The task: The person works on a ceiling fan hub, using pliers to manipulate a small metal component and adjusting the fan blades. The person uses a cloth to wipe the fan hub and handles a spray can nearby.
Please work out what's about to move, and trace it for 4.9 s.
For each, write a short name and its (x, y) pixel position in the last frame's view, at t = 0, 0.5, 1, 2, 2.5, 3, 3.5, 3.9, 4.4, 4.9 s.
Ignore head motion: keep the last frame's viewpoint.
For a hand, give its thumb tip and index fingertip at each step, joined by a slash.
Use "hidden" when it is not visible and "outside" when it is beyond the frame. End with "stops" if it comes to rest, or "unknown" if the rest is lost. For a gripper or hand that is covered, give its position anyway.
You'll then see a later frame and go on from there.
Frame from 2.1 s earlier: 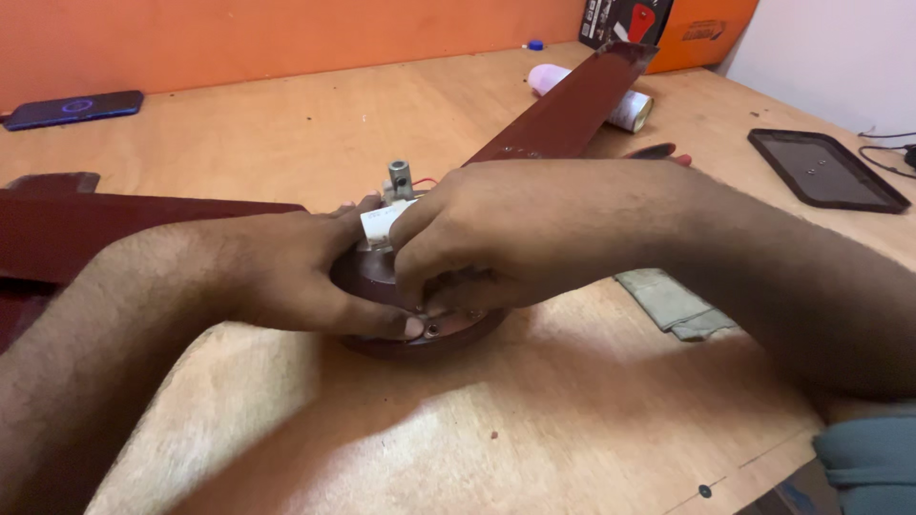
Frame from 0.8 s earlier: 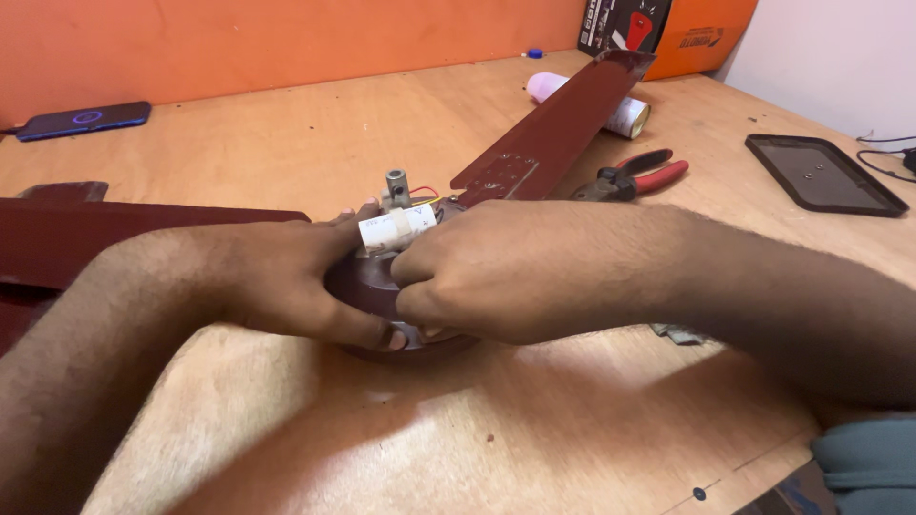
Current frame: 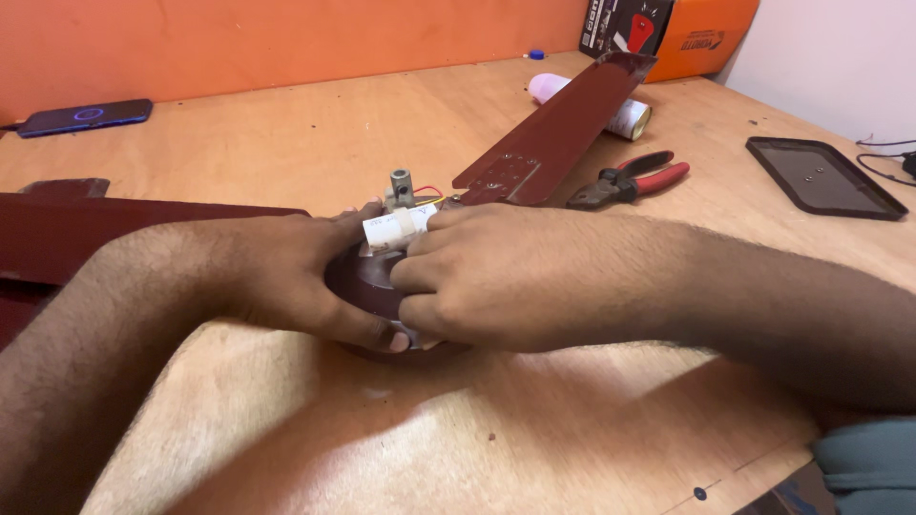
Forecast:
left hand: (394, 351)/(354, 235) (395, 349)/(367, 235) (396, 345)/(363, 242) (392, 351)/(369, 250) (384, 351)/(366, 224) (391, 348)/(367, 235) (393, 354)/(359, 238) (393, 355)/(365, 232) (393, 355)/(361, 240) (394, 353)/(363, 242)
right hand: (459, 332)/(445, 322) (433, 332)/(445, 307) (437, 327)/(441, 309) (441, 324)/(451, 307) (432, 338)/(438, 308) (443, 334)/(448, 307) (433, 332)/(445, 309) (432, 341)/(442, 315) (425, 339)/(436, 315) (435, 337)/(438, 315)

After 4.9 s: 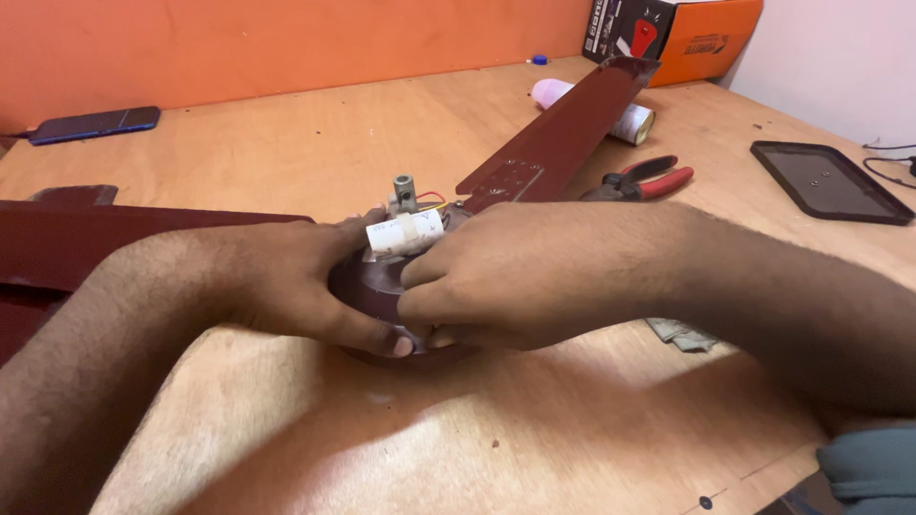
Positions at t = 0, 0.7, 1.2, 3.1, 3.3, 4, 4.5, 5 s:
maroon ceiling fan: (392, 283) (395, 288) (420, 274) (419, 290) stops
red and black pliers: (630, 185) (630, 185) (630, 185) (474, 183) (453, 180) (491, 204) stops
left hand: (400, 358)/(368, 247) (392, 353)/(370, 259) (394, 349)/(389, 235) (450, 130)/(459, 68) (413, 110)/(423, 50) (428, 195)/(426, 151) (433, 201)/(460, 139) (438, 195)/(448, 157)
right hand: (441, 342)/(444, 321) (446, 332)/(425, 298) (657, 154)/(636, 134) (493, 58)/(490, 66) (544, 43)/(588, 48) (533, 108)/(539, 100) (511, 109)/(521, 94) (491, 121)/(506, 85)

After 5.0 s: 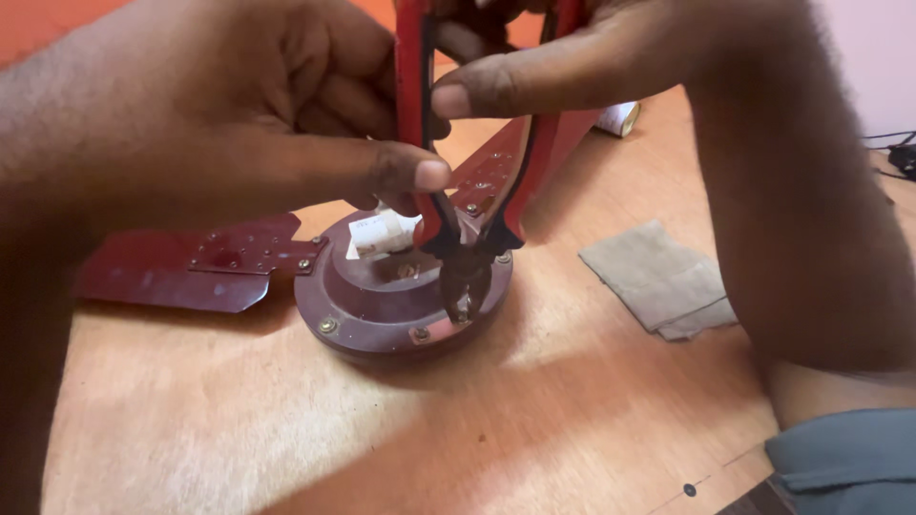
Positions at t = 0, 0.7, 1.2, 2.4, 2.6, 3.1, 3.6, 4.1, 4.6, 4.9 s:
maroon ceiling fan: (404, 283) (404, 283) (412, 292) (408, 293) (405, 295) (408, 287) (409, 286) (408, 299) (404, 299) (396, 304)
red and black pliers: (472, 193) (469, 212) (469, 214) (455, 214) (455, 213) (455, 208) (460, 205) (466, 215) (452, 213) (437, 233)
small metal screw: (462, 316) (462, 316) (462, 316) (468, 323) (467, 320) (467, 320) (467, 320) (468, 330) (458, 333) (431, 355)
left hand: (420, 186)/(432, 146) (386, 292)/(377, 123) (387, 325)/(365, 244) (387, 323)/(396, 210) (392, 325)/(405, 205) (387, 325)/(411, 193) (393, 332)/(415, 197) (399, 323)/(414, 199) (378, 323)/(388, 210) (379, 320)/(384, 215)
right hand: (475, 109)/(491, 71) (453, 121)/(404, 88) (434, 96)/(420, 86) (357, 75)/(342, 95) (431, 98)/(414, 144) (470, 87)/(326, 85) (481, 89)/(448, 111) (480, 92)/(442, 94) (395, 61)/(378, 65) (371, 81)/(380, 89)

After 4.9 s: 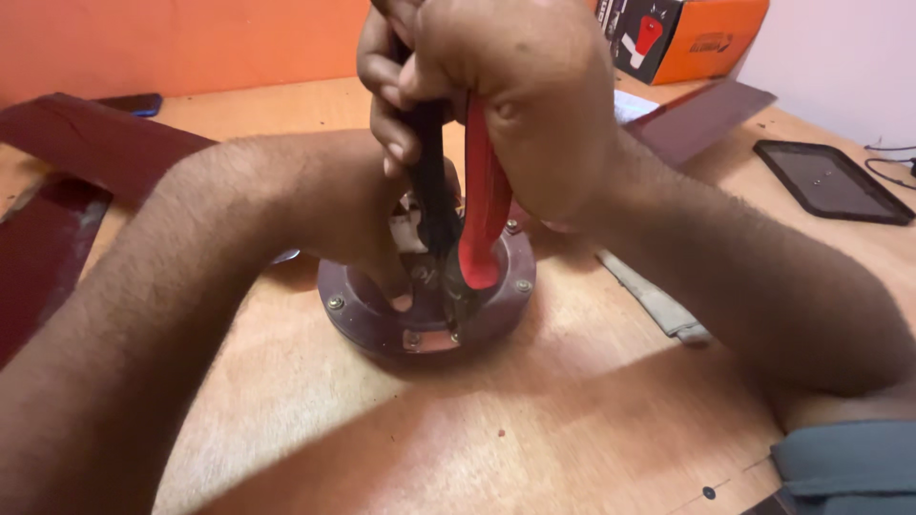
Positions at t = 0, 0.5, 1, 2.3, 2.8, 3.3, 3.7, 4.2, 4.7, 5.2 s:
maroon ceiling fan: (425, 283) (429, 273) (434, 271) (438, 259) stops
red and black pliers: (461, 222) (464, 202) (490, 202) (512, 174) (487, 182) (488, 188) (489, 192) (489, 191) (485, 188) (486, 183)
small metal screw: (455, 335) (469, 319) (492, 306) (514, 280) stops
left hand: (405, 300)/(411, 202) (407, 300)/(408, 214) (417, 297)/(411, 223) (482, 219)/(443, 128) (435, 134)/(396, 126) (447, 179)/(414, 148) (470, 269)/(424, 172) (407, 305)/(449, 177) (414, 310)/(456, 192) (412, 310)/(454, 196)
right hand: (420, 66)/(429, 73) (429, 62)/(442, 77) (481, 76)/(473, 87) (508, 65)/(547, 73) (511, 63)/(544, 66) (510, 63)/(548, 74) (502, 70)/(552, 80) (513, 58)/(548, 68) (516, 60)/(438, 114) (510, 46)/(544, 56)

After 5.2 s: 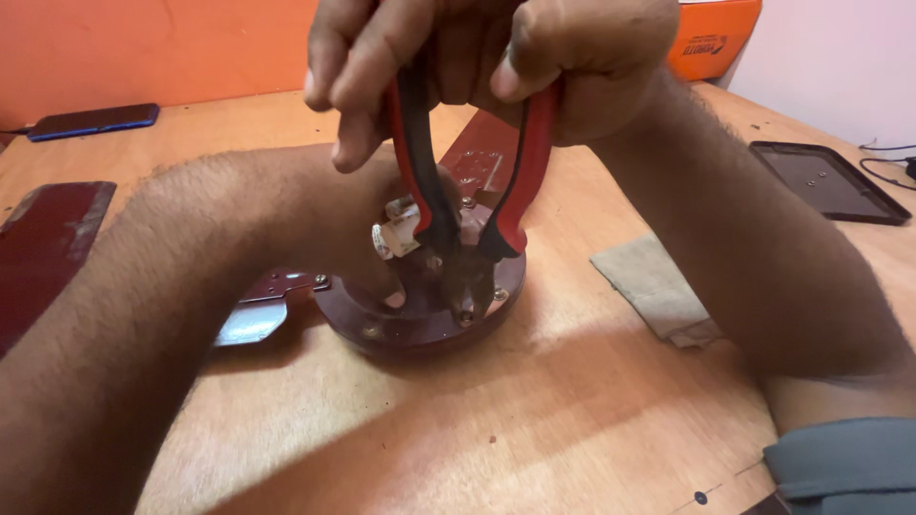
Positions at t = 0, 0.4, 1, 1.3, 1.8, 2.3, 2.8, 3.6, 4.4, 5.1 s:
red and black pliers: (469, 200) (472, 201) (465, 198) (469, 193) (466, 199) (470, 211) (453, 209) (487, 169) (488, 184) (476, 199)
small metal screw: (499, 295) (499, 295) (499, 295) (499, 295) (499, 295) (499, 295) (499, 295) (499, 295) (492, 305) (486, 318)
right hand: (487, 66)/(521, 74) (523, 86)/(375, 104) (514, 48)/(378, 93) (495, 46)/(370, 91) (493, 62)/(380, 113) (432, 75)/(445, 93) (445, 68)/(415, 111) (539, 24)/(430, 60) (514, 52)/(430, 96) (452, 53)/(410, 68)

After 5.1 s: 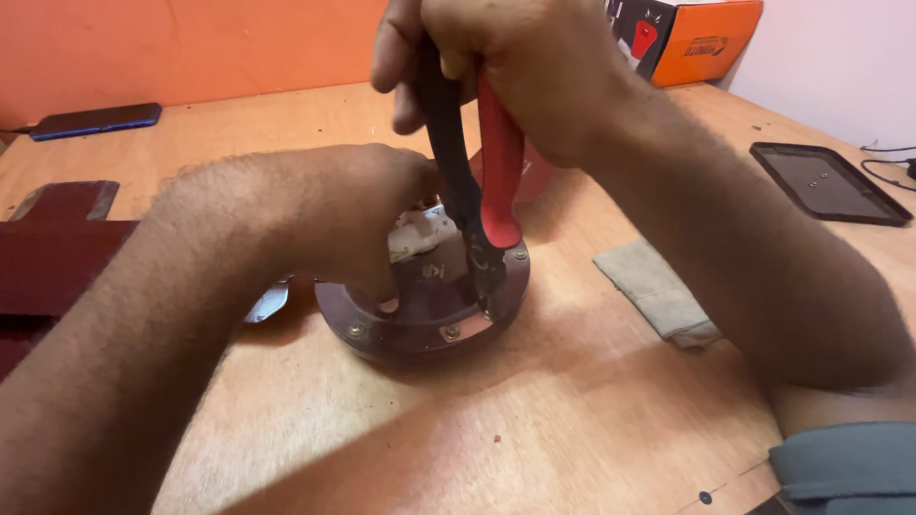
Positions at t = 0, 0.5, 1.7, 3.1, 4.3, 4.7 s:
red and black pliers: (478, 193) (445, 197) (451, 220) (464, 198) stops
small metal screw: (451, 333) (451, 333) (450, 334) (470, 315) (469, 317) (467, 322)
small metal screw: (488, 313) (502, 294) stops
left hand: (356, 309)/(446, 215) (361, 314)/(448, 232) (380, 311)/(458, 205) (402, 313)/(463, 203) (392, 316)/(457, 182) (394, 319)/(457, 183)
right hand: (452, 46)/(410, 62) (438, 79)/(473, 76) (460, 113)/(446, 107) (494, 114)/(373, 124) (485, 90)/(378, 113) (492, 78)/(374, 105)

